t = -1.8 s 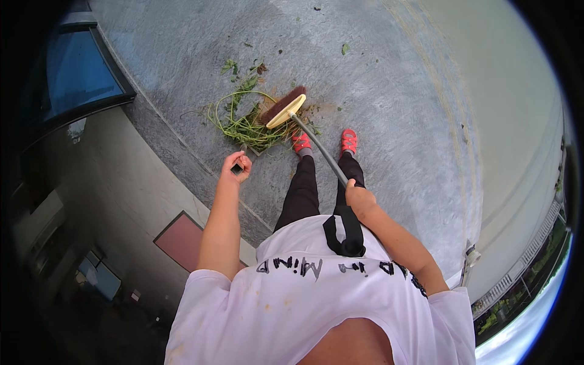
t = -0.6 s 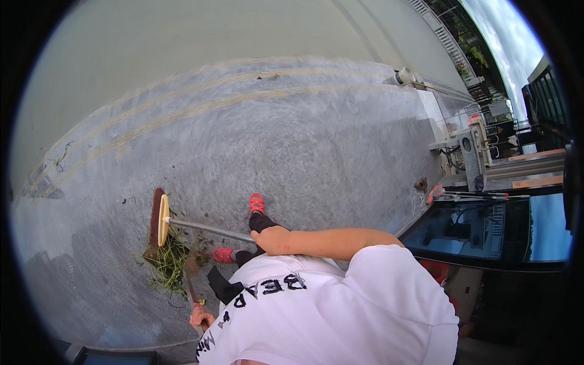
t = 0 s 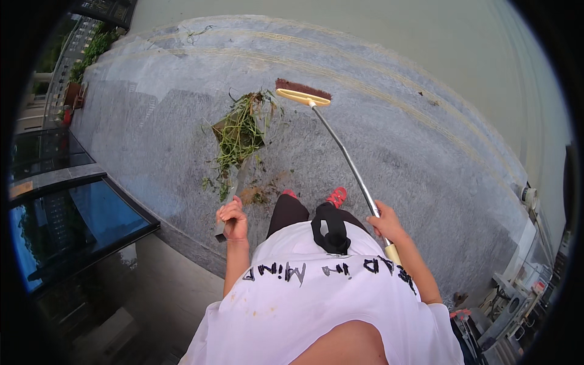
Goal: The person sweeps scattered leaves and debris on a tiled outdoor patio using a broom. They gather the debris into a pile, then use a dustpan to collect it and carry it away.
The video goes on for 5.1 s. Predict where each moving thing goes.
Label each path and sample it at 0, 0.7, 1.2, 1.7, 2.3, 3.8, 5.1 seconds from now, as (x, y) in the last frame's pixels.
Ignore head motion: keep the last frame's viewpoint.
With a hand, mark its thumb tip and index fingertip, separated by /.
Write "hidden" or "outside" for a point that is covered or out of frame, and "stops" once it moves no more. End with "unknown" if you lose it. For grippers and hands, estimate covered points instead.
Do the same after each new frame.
broom with cream head and metal handle: (334, 135) (416, 117) (424, 77) (387, 3) outside outside outside
long-handled metal dustpan: (236, 160) (243, 33) outside outside outside outside outside
bunch of green vines and leaves: (238, 135) (243, 37) outside outside outside outside outside
left hand: (221, 206)/(233, 196) (225, 66)/(237, 59) outside outside outside outside outside
right hand: (370, 220)/(371, 212) (414, 142)/(418, 142) (425, 79)/(427, 80) (392, 6)/(393, 7) outside outside outside

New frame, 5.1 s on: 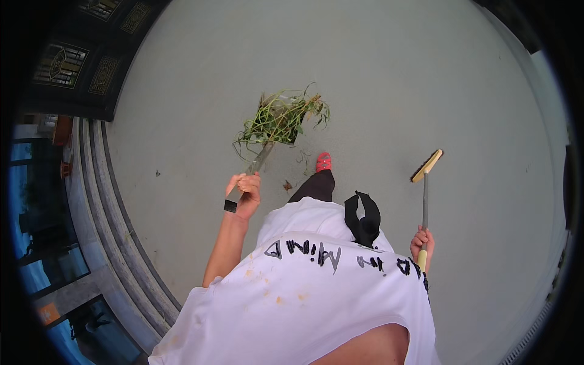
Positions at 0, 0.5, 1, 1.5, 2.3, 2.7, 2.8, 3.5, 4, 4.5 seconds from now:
broom with cream head and metal handle: (425, 196) (434, 107) (453, 10) outside outside outside outside hidden hidden hidden
long-handled metal dustpan: (270, 144) outside outside outside outside hidden hidden hidden hidden hidden
bunch of green vines and leaves: (278, 119) outside outside outside outside hidden hidden hidden hidden hidden
left hand: (246, 174)/(256, 172) outside outside outside unknown
right hand: (427, 229)/(425, 228) (438, 124)/(441, 128) (462, 16)/(461, 18) outside outside outside outside unknown

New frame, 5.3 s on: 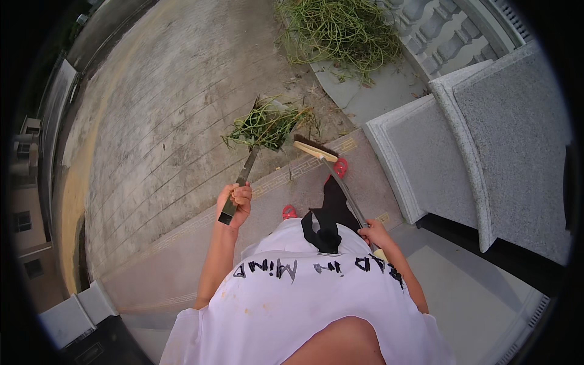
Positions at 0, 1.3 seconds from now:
broom with cream head and metal handle: (342, 185) (387, 77)
long-handled metal dustpan: (258, 146) (301, 72)
bunch of green vines and leaves: (269, 124) (311, 63)
left hand: (236, 185)/(244, 184) (290, 85)/(292, 90)
right hand: (360, 230)/(361, 227) (404, 150)/(410, 132)

